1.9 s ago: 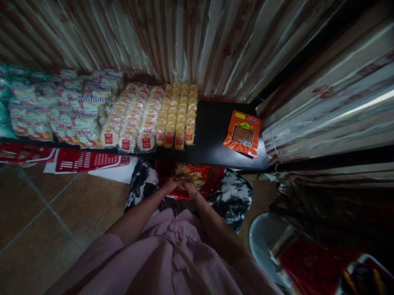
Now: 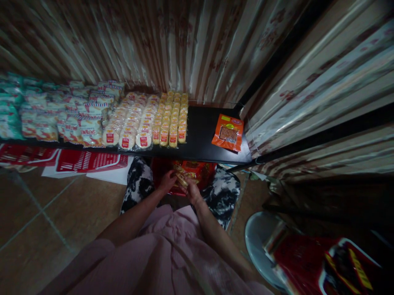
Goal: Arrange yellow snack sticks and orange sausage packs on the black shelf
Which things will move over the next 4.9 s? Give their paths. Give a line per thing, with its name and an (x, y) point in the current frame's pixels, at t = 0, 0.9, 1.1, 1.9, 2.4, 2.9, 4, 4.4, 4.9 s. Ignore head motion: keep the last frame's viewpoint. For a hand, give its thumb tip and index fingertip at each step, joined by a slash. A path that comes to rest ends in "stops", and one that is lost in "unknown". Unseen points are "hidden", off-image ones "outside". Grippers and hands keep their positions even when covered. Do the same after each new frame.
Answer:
yellow snack stick packet: (182, 180) (180, 182) (181, 181) (185, 182) (186, 183) (186, 181) (187, 178) stops
left hand: (175, 178)/(177, 172) (174, 179)/(175, 182) (175, 179)/(175, 182) (177, 186)/(178, 182) (178, 188)/(180, 182) (180, 184)/(181, 183) (186, 188)/(183, 185) (185, 186)/(182, 184) (184, 186)/(185, 184)
right hand: (185, 179)/(184, 177) (185, 181)/(184, 178) (187, 180)/(186, 178) (189, 182)/(192, 183) (190, 181)/(190, 183) (187, 184)/(188, 181) (189, 183)/(189, 183) (189, 183)/(189, 183) (192, 181)/(192, 182)

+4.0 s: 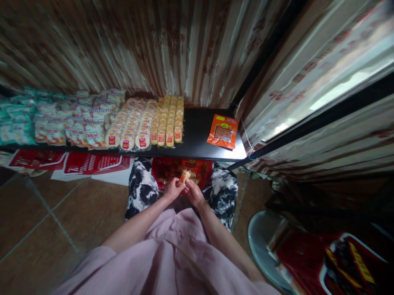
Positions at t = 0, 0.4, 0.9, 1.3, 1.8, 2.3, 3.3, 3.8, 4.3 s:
yellow snack stick packet: (185, 176) (185, 176) (187, 176) (188, 178) (189, 176) (193, 162) (195, 141) (195, 136) (197, 125)
left hand: (184, 185)/(182, 183) (183, 184)/(180, 182) (182, 183)/(183, 182) (183, 184)/(183, 183) (185, 184)/(186, 184) (188, 171)/(189, 169) (190, 151)/(192, 148) (193, 143)/(194, 141) (197, 128)/(199, 127)
right hand: (186, 180)/(187, 181) (186, 180)/(187, 181) (189, 179)/(189, 179) (189, 178)/(190, 180) (190, 181)/(189, 177) (194, 167)/(194, 165) (197, 145)/(197, 145) (197, 139)/(198, 140) (199, 129)/(199, 129)

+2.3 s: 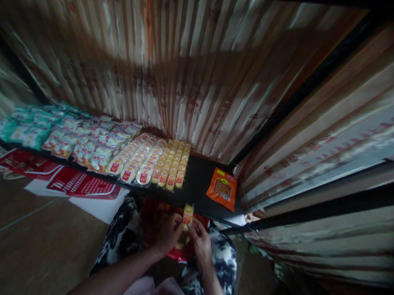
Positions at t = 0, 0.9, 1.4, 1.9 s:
yellow snack stick packet: (188, 216) (194, 191) (194, 185) (198, 175)
left hand: (181, 226)/(183, 224) (186, 201)/(190, 198) (191, 193)/(192, 190) (197, 178)/(199, 177)
right hand: (189, 224)/(188, 220) (195, 197)/(195, 196) (196, 190)/(197, 191) (199, 180)/(199, 180)

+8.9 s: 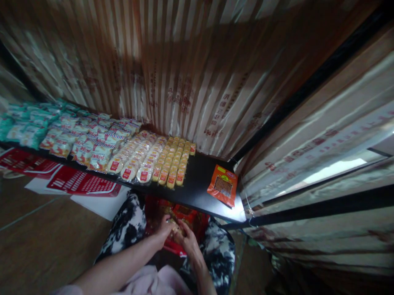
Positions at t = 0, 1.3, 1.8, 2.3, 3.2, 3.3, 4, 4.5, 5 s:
yellow snack stick packet: (174, 226) (177, 227) (178, 226) (180, 227) (176, 226) (177, 227) (183, 226) (184, 226) (189, 220)
left hand: (173, 225)/(171, 218) (171, 226)/(173, 219) (171, 226)/(174, 220) (173, 223)/(172, 220) (174, 227)/(172, 217) (174, 226)/(173, 218) (178, 228)/(179, 223) (179, 228)/(180, 224) (182, 224)/(185, 217)
right hand: (176, 229)/(177, 220) (185, 226)/(183, 225) (182, 232)/(183, 227) (179, 233)/(183, 222) (178, 232)/(180, 224) (178, 232)/(180, 225) (183, 232)/(186, 227) (184, 232)/(186, 227) (189, 228)/(190, 223)

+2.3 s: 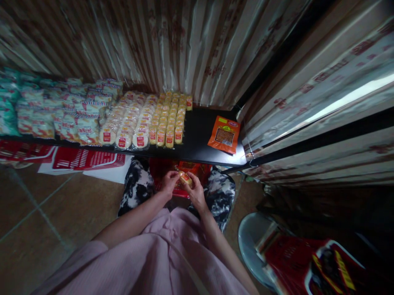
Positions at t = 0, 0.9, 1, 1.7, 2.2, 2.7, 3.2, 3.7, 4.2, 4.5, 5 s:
yellow snack stick packet: (185, 179) (182, 179) (183, 179) (188, 178) (189, 177) (193, 172) (197, 160) (197, 145) (196, 141) (197, 139) (198, 129)
left hand: (179, 177)/(178, 175) (180, 179)/(177, 172) (180, 179)/(178, 173) (184, 179)/(184, 176) (185, 180)/(185, 176) (186, 176)/(189, 170) (189, 167)/(193, 161) (194, 154)/(195, 149) (194, 149)/(195, 145) (196, 147)/(197, 143) (199, 137)/(202, 137)
right hand: (185, 183)/(187, 174) (184, 183)/(185, 176) (184, 183)/(186, 177) (189, 182)/(190, 177) (189, 182)/(191, 178) (193, 178)/(194, 174) (198, 164)/(200, 161) (198, 150)/(201, 146) (198, 146)/(198, 143) (198, 144)/(199, 142) (200, 135)/(202, 131)

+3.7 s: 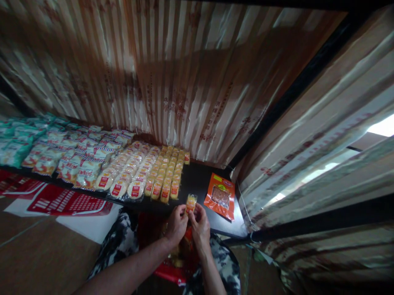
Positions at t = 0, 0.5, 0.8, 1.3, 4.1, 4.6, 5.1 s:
yellow snack stick packet: (191, 204) (190, 199) (191, 196) (193, 186) (188, 161) stops
left hand: (187, 215)/(188, 208) (187, 208)/(189, 203) (190, 205)/(191, 200) (193, 195)/(196, 195) unknown
right hand: (192, 210)/(195, 205) (191, 205)/(192, 201) (192, 203)/(193, 199) (194, 193)/(196, 187) (190, 169)/(190, 164) (190, 169)/(190, 164) (192, 176)/(191, 170)

